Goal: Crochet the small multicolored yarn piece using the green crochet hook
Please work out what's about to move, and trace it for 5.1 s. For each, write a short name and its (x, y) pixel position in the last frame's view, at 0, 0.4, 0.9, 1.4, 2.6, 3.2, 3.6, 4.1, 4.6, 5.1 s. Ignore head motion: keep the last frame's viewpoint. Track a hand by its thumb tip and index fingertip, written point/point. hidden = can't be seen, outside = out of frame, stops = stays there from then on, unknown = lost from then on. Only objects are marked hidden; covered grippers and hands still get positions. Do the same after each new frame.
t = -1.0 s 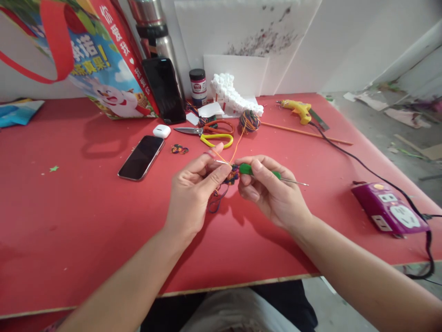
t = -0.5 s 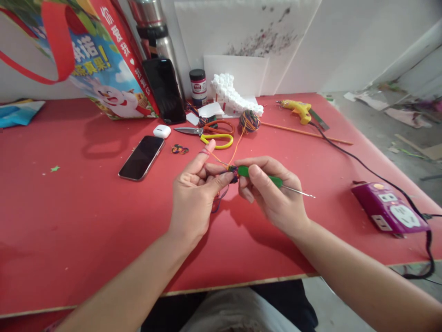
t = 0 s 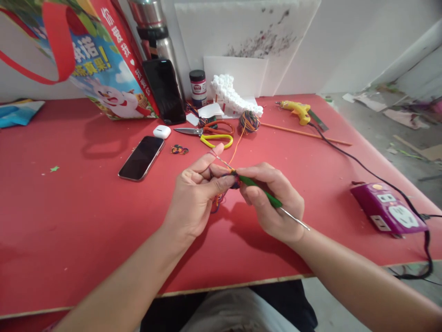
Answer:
green crochet hook: (264, 193) (267, 190) (272, 188) (280, 188) (288, 184) (290, 180) (290, 182) (273, 193) (265, 196) (268, 204)
small multicolored crochet piece: (233, 180) (229, 178) (227, 176) (224, 176) (218, 186) (227, 186) (226, 186) (225, 176) (235, 182) (230, 185)
left hand: (247, 179)/(229, 148) (240, 177)/(223, 144) (235, 175)/(219, 139) (231, 174)/(217, 137) (232, 183)/(231, 150) (233, 177)/(232, 151) (232, 177)/(232, 145) (234, 174)/(228, 151) (246, 174)/(220, 136) (243, 178)/(224, 133)
right hand: (243, 193)/(237, 173) (245, 188)/(235, 172) (248, 186)/(237, 172) (250, 184)/(238, 175) (259, 189)/(248, 183) (262, 184)/(253, 178) (258, 184)/(250, 181) (251, 192)/(241, 179) (243, 191)/(235, 180) (245, 204)/(236, 181)

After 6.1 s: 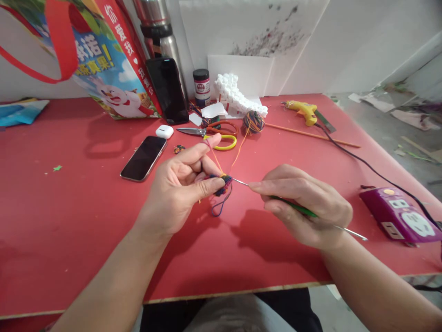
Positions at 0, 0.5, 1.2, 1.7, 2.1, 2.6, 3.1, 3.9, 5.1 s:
green crochet hook: (296, 206) (305, 198) (298, 189) (285, 186) (275, 178) (259, 172) (249, 172) (246, 171) (259, 177)
small multicolored crochet piece: (223, 185) (222, 193) (225, 193) (244, 193) (238, 179) (233, 178) (223, 172) (220, 177) (225, 173)
left hand: (237, 177)/(231, 144) (238, 188)/(241, 156) (235, 186)/(240, 147) (248, 183)/(242, 151) (243, 176)/(233, 151) (238, 173)/(224, 148) (235, 168)/(220, 148) (228, 165)/(221, 153) (232, 170)/(219, 138)
right hand: (260, 203)/(244, 193) (268, 202)/(252, 197) (281, 190)/(264, 184) (282, 179)/(261, 178) (268, 169)/(253, 172) (251, 156)/(239, 164) (240, 162)/(229, 164) (236, 161)/(224, 170) (247, 170)/(235, 168)

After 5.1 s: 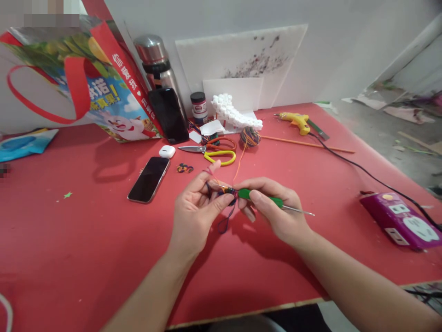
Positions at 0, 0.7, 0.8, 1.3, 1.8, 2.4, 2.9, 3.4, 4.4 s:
green crochet hook: (261, 198) (264, 194) (263, 194) (259, 195) (260, 199) (250, 206) (250, 205) (252, 209) (257, 208)
small multicolored crochet piece: (229, 196) (233, 196) (232, 197) (228, 194) (226, 194) (228, 195) (228, 196) (222, 196) (220, 196)
left hand: (236, 192)/(222, 162) (235, 192)/(225, 168) (235, 192)/(225, 168) (228, 183)/(223, 169) (231, 186)/(219, 163) (233, 188)/(220, 165) (234, 190)/(219, 161) (232, 191)/(219, 163) (229, 191)/(216, 162)
right hand: (250, 192)/(239, 190) (255, 187)/(247, 188) (255, 187)/(246, 189) (250, 189)/(240, 185) (249, 195)/(237, 191) (239, 205)/(232, 184) (239, 202)/(230, 189) (241, 211)/(228, 190) (247, 210)/(234, 190)

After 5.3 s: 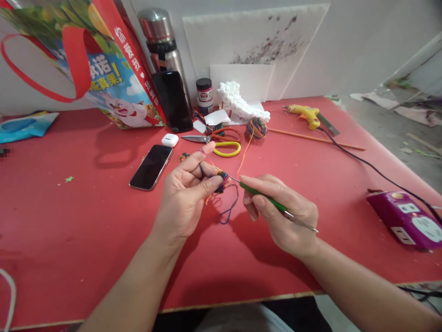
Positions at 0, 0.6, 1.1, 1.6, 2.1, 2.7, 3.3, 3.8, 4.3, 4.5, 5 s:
green crochet hook: (265, 197) (268, 201) (273, 203) (273, 206) (273, 208) (275, 206) (273, 201) (269, 193) (264, 177) (264, 177) (269, 183)
small multicolored crochet piece: (222, 182) (221, 183) (221, 182) (219, 182) (215, 183) (209, 180) (207, 180) (215, 183) (227, 178) (228, 177) (230, 192)
left hand: (230, 177)/(218, 149) (229, 175)/(218, 148) (227, 175)/(217, 148) (226, 175)/(216, 147) (222, 178)/(217, 148) (219, 174)/(219, 148) (221, 175)/(227, 154) (231, 182)/(236, 160) (237, 180)/(229, 151) (224, 169)/(226, 152) (242, 180)/(232, 154)
right hand: (252, 200)/(244, 177) (256, 198)/(243, 181) (254, 198)/(240, 183) (254, 199)/(240, 185) (255, 200)/(239, 190) (255, 201)/(240, 192) (254, 200)/(243, 193) (261, 194)/(251, 190) (267, 170)/(250, 168) (263, 171)/(250, 171) (259, 177)/(248, 174)

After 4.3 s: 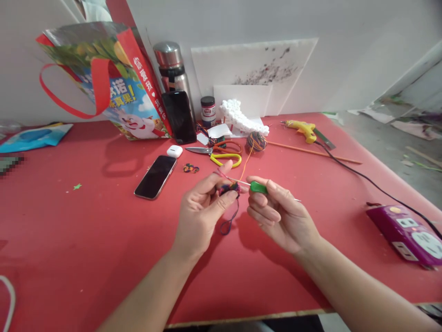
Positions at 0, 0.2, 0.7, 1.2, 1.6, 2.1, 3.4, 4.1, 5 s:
green crochet hook: (264, 189) (263, 189) (268, 194) (261, 205) (270, 208) (274, 210) (281, 210) (275, 196) (279, 200)
small multicolored crochet piece: (229, 189) (230, 188) (232, 202) (236, 197) (229, 202) (219, 199) (219, 204) (228, 197) (237, 197)
left hand: (239, 191)/(231, 164) (226, 181)/(228, 165) (243, 191)/(234, 166) (246, 188)/(235, 170) (241, 197)/(234, 171) (232, 194)/(233, 166) (223, 216)/(241, 195) (247, 199)/(241, 183) (230, 188)/(249, 187)
right hand: (266, 183)/(250, 180) (262, 183)/(251, 183) (259, 188)/(249, 186) (247, 202)/(240, 188) (253, 208)/(240, 195) (255, 208)/(243, 194) (269, 213)/(256, 207) (269, 190)/(256, 189) (267, 194)/(255, 185)

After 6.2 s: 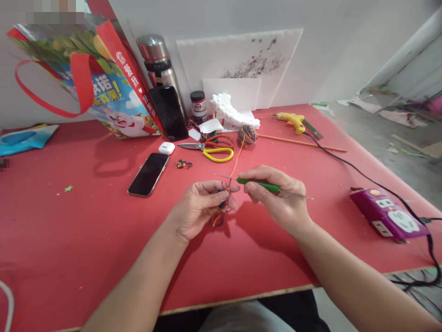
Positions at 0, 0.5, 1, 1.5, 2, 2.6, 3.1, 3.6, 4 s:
green crochet hook: (260, 184) (258, 179) (259, 174) (266, 175) (260, 167) stops
small multicolored crochet piece: (223, 197) (217, 192) (221, 193) (204, 183) (208, 180) (230, 175) (228, 185) (226, 188) (222, 180)
left hand: (235, 192)/(236, 188) (229, 184)/(217, 181) (230, 186)/(223, 162) (206, 177)/(207, 162) (211, 177)/(208, 163) (177, 160)/(174, 171) (227, 179)/(221, 186) (227, 185)/(221, 189) (213, 171)/(219, 172)
right hand: (244, 184)/(241, 180) (244, 178)/(239, 174) (247, 174)/(240, 168) (258, 168)/(248, 175) (258, 185)/(237, 172) (231, 181)/(233, 179) (221, 191)/(219, 177) (230, 185)/(225, 176) (229, 179)/(225, 171)

